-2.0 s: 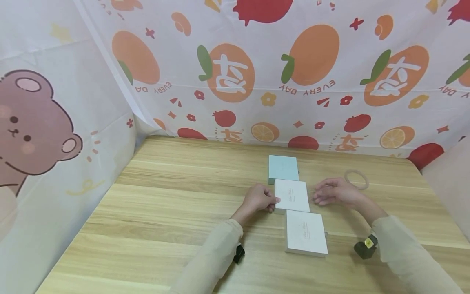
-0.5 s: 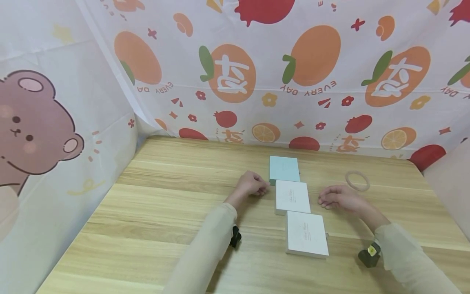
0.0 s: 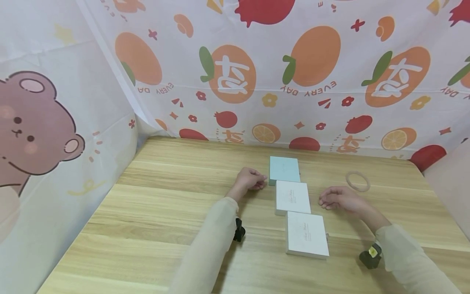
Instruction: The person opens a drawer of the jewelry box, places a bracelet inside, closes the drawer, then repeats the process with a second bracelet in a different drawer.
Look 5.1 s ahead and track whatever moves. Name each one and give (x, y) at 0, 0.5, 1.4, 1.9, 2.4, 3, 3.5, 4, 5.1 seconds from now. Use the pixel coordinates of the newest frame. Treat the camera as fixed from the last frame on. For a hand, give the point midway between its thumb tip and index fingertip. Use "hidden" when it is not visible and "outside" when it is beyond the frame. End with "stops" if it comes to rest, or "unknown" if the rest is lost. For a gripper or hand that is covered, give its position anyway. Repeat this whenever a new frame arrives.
right hand: (311, 199) (310, 200) (311, 200) (310, 199) (309, 187) (302, 171) (294, 171) stops

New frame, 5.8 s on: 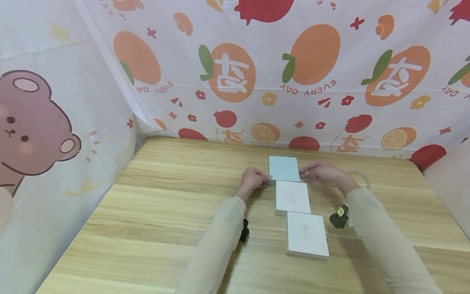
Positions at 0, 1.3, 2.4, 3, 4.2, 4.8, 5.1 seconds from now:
black-lined drawer of light blue jewelry box: hidden (302, 169) (307, 171) (310, 172) stops
right hand: (291, 172) (300, 172) (309, 173) (314, 173) (319, 172) (321, 171) (330, 166)

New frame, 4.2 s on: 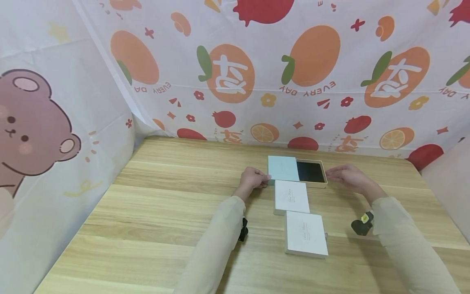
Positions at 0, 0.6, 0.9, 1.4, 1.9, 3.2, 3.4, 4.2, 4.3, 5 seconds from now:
pale pink bangle bracelet: (356, 180) (356, 180) (356, 180) (356, 180) (356, 180) (353, 182) (352, 183) (349, 184) stops
right hand: (318, 173) (320, 171) (329, 167) (342, 168) (351, 174) (347, 184) stops

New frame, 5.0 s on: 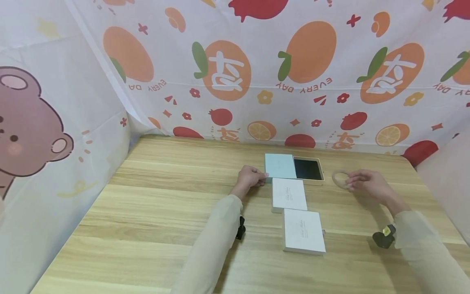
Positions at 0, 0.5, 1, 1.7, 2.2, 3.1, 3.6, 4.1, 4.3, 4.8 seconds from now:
pale pink bangle bracelet: (343, 180) (344, 179) (345, 177) (348, 176) (345, 170) (317, 159) (310, 161) (310, 166) stops
right hand: (341, 181) (341, 181) (342, 179) (350, 170) (346, 162) (318, 148) (310, 152) (309, 157) (310, 159) (305, 163)

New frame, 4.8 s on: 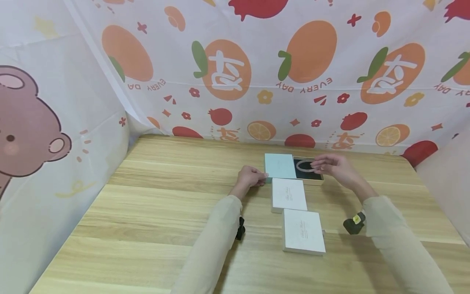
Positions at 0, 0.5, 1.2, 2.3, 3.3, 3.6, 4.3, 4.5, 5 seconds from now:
right hand: (305, 164) (304, 167) (308, 166) (319, 168) (312, 170) stops

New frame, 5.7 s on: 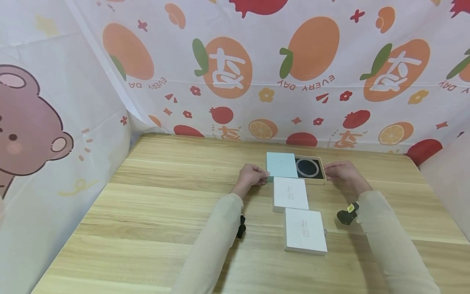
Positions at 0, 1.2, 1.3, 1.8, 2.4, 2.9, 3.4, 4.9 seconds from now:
right hand: (312, 171) (314, 170) (314, 170) (311, 170) (310, 169) (310, 168) (308, 168) (303, 168)

